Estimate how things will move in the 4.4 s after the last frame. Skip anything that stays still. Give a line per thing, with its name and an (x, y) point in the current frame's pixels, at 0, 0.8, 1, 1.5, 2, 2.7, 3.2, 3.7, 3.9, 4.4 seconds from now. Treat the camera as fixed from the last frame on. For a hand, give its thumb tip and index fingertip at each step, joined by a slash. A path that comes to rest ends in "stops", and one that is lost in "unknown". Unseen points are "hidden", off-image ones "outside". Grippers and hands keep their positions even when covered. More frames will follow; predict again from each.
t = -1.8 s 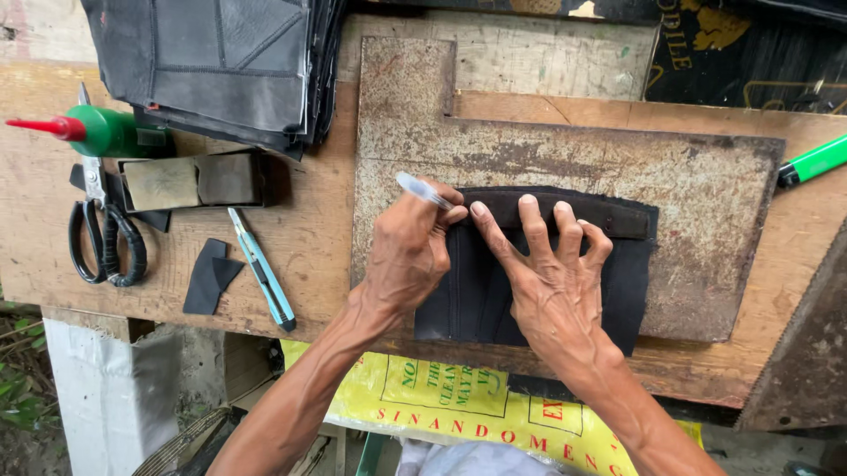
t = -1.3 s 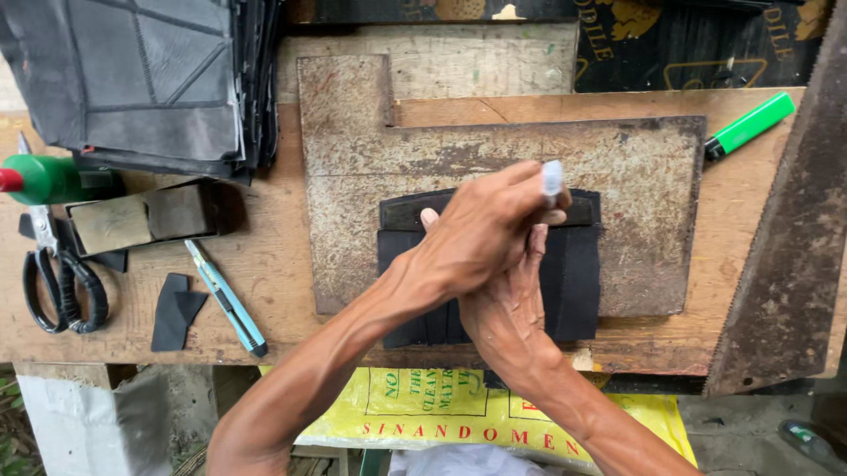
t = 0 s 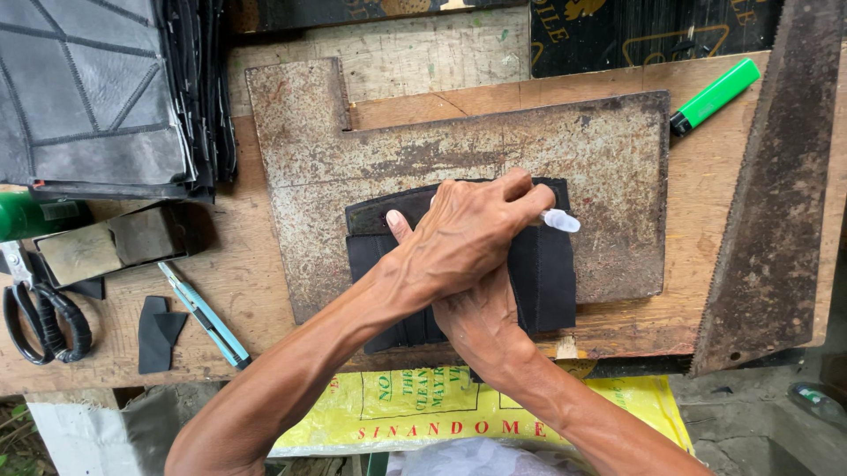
clear ballpoint pen: (551, 218) (377, 145) (401, 174) (275, 256) (293, 235) (310, 237) (324, 225) (299, 218) (308, 224) (393, 221)
dark curved template strip: (443, 205) (488, 188) (498, 186) (565, 83) (586, 91) (585, 92) (582, 93) (580, 85) (580, 87) (585, 89)
left hand: (507, 222)/(537, 203) (450, 166)/(460, 161) (458, 184)/(466, 182) (330, 234)/(337, 231) (342, 221)/(349, 216) (357, 225)/(361, 221) (367, 225)/(366, 227) (348, 218)/(353, 215) (355, 222)/(356, 220) (387, 234)/(394, 226)
right hand: (425, 257)/(432, 208) (560, 198)/(551, 176) (572, 197)/(585, 165) (595, 167)/(616, 149) (566, 198)/(581, 180) stops

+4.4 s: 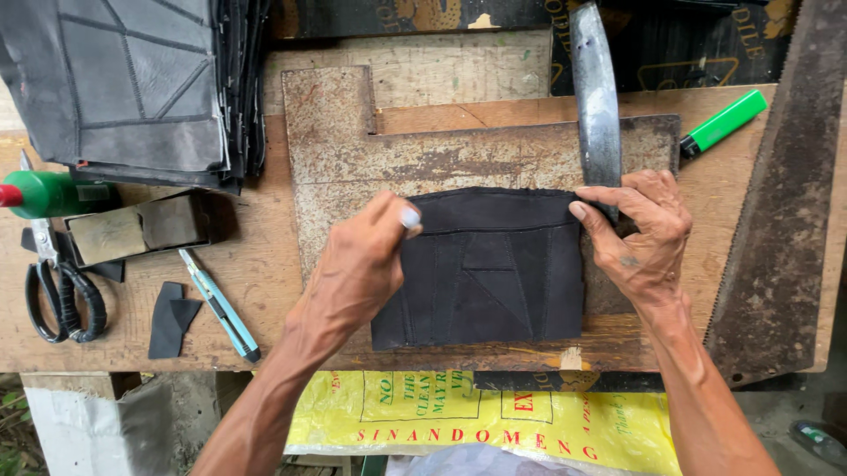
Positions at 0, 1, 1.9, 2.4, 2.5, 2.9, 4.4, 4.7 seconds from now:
clear ballpoint pen: (410, 221) (488, 194) (334, 232) (338, 184) (359, 176) (368, 165) outside outside
black patchwork leather panel: (479, 267) (479, 267) (479, 267) (471, 268) (470, 268) (471, 267) outside outside
left hand: (403, 233)/(411, 225) (522, 209)/(520, 204) (351, 255)/(349, 236) (378, 220)/(371, 199) (391, 213)/(390, 203) (389, 214)/(389, 214) outside outside

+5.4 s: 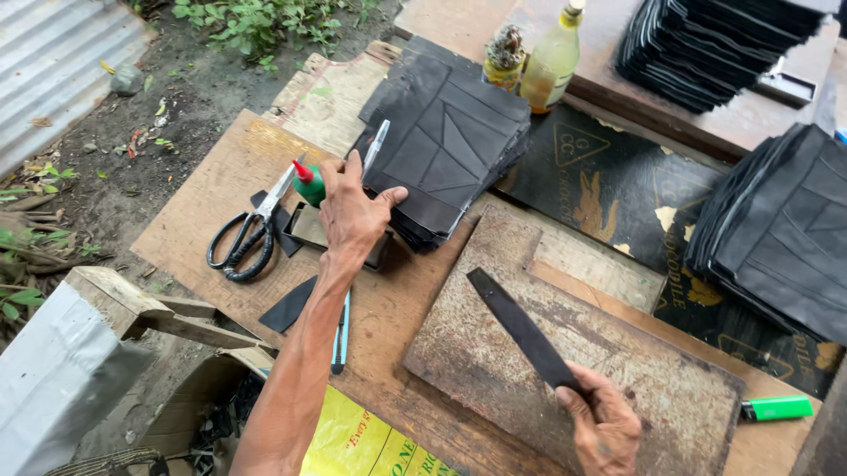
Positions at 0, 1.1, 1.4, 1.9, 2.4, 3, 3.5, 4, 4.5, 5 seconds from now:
clear ballpoint pen: (372, 153) (507, 260) (527, 294) (544, 268) (542, 294) (544, 299) (548, 302) (552, 302) (546, 298) (550, 304)
dark curved template strip: (524, 331) (761, 373) (659, 386) (610, 349) (591, 351) (589, 354) (590, 355) (590, 354) (583, 353) (583, 357)
black patchwork leather panel: (439, 143) (556, 351) (563, 383) (570, 395) stops
left hand: (406, 191)/(358, 154) (518, 298)/(507, 288) (519, 312)/(501, 317) (548, 307)/(540, 287) (535, 316)/(535, 308) (540, 323)/(538, 317) (548, 325)/(545, 317) (555, 326)/(550, 318) (526, 321)/(533, 307) (519, 322)/(529, 316)
right hand: (563, 392)/(572, 366) (812, 473)/outside (720, 450)/(731, 439) (679, 399)/(681, 381) (682, 397)/(679, 383) (669, 401)/(669, 385) (669, 403)/(670, 390) (664, 400)/(669, 388) (663, 397)/(667, 390) (661, 402)/(666, 396)

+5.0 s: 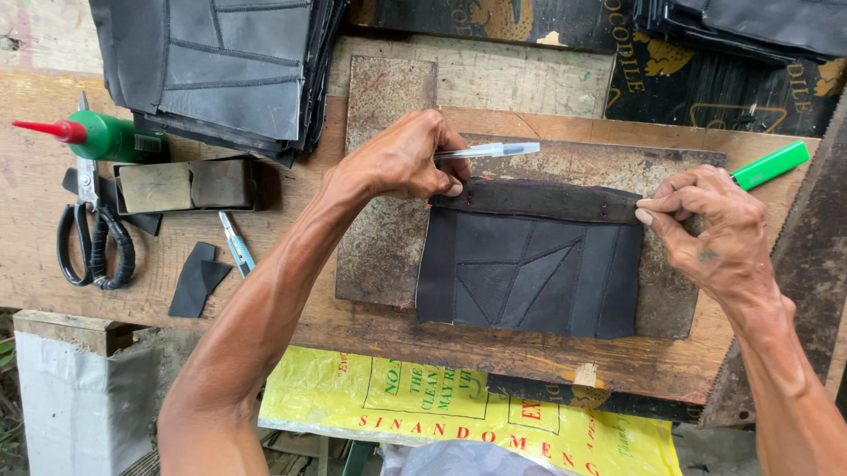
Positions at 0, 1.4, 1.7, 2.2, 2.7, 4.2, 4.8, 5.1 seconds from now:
clear ballpoint pen: (482, 151) (482, 155) (481, 154) (484, 153) (483, 158) (488, 126) (449, 175) (450, 179)
dark curved template strip: (540, 201) (541, 202) (540, 201) (542, 200) (532, 202) (546, 201) (520, 203) (520, 205)
left hand: (449, 191)/(461, 178) (450, 187)/(462, 176) (450, 186)/(462, 174) (450, 185)/(467, 171) (450, 189)/(463, 176) (468, 144)/(469, 150) (444, 192)/(448, 183) (441, 188)/(450, 182)
right hand: (643, 215)/(650, 208) (647, 219)/(651, 211) (645, 221)/(652, 214) (647, 219)/(641, 203) (613, 255)/(597, 210) (560, 254)/(519, 191) (555, 225)/(545, 204) (554, 226)/(544, 205)

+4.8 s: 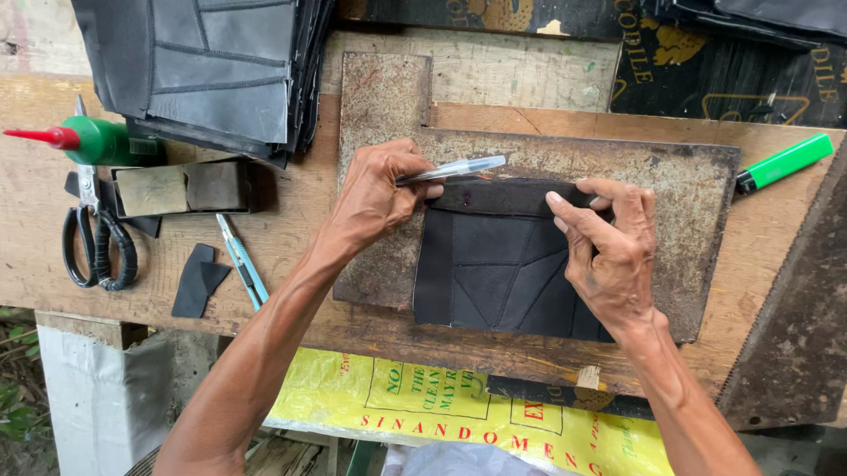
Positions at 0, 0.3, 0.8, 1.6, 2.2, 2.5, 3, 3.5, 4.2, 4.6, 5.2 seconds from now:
clear ballpoint pen: (447, 171) (448, 175) (457, 172) (458, 174) (456, 177) (455, 174) (453, 189) (451, 181) (462, 174) (463, 178) (491, 203)
dark curved template strip: (523, 198) (522, 200) (534, 204) (538, 205) (536, 206) (535, 207) (535, 208) (539, 206) (535, 204) (548, 211) (546, 220)
left hand: (442, 188)/(447, 178) (439, 184)/(449, 178) (439, 186)/(444, 174) (429, 189)/(447, 182) (429, 191)/(440, 192) (423, 194)/(442, 190) (415, 196)/(442, 195) (422, 195)/(444, 192) (428, 190)/(438, 190) (439, 202)/(446, 163) (444, 207)/(478, 189)
right hand: (560, 220)/(549, 199) (559, 221)/(547, 200) (642, 222)/(637, 210) (645, 222)/(643, 215) (637, 223)/(639, 216) (638, 224)/(638, 217) (636, 225)/(637, 218) (691, 219)/(645, 211) (632, 236)/(597, 206) (582, 272)/(526, 209) (555, 270)/(513, 211)

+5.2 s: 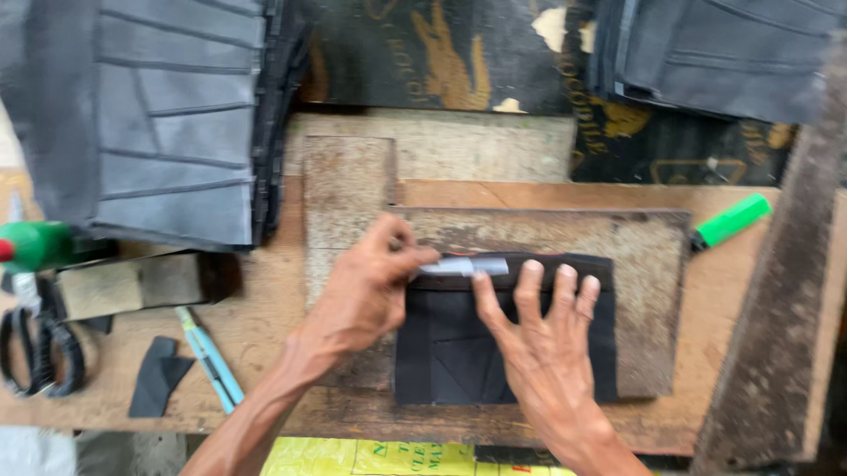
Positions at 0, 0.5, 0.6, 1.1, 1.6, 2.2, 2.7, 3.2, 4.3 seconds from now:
clear ballpoint pen: (453, 266) (642, 231) (667, 229) (678, 249) (670, 230) (530, 222) (559, 202) (617, 200) (460, 212)
dark curved template strip: (511, 274) (460, 258) (458, 255) (452, 253) (451, 254) (539, 254) (538, 256) (448, 256) (503, 263)
left hand: (405, 273)/(438, 253) (628, 265)/(640, 252) (631, 261)/(646, 249) (619, 263)/(646, 258) (614, 246)/(648, 234) (538, 244)/(542, 234) (550, 235)/(553, 217) (600, 231)/(619, 231) (458, 233)/(455, 233)
right hand: (525, 321)/(476, 269) (498, 310)/(491, 261) (493, 307)/(491, 258) (491, 302)/(487, 257) (495, 310)/(487, 262) (511, 320)/(478, 276) (509, 323)/(478, 276) (506, 323)/(470, 273) (520, 317)/(474, 266)

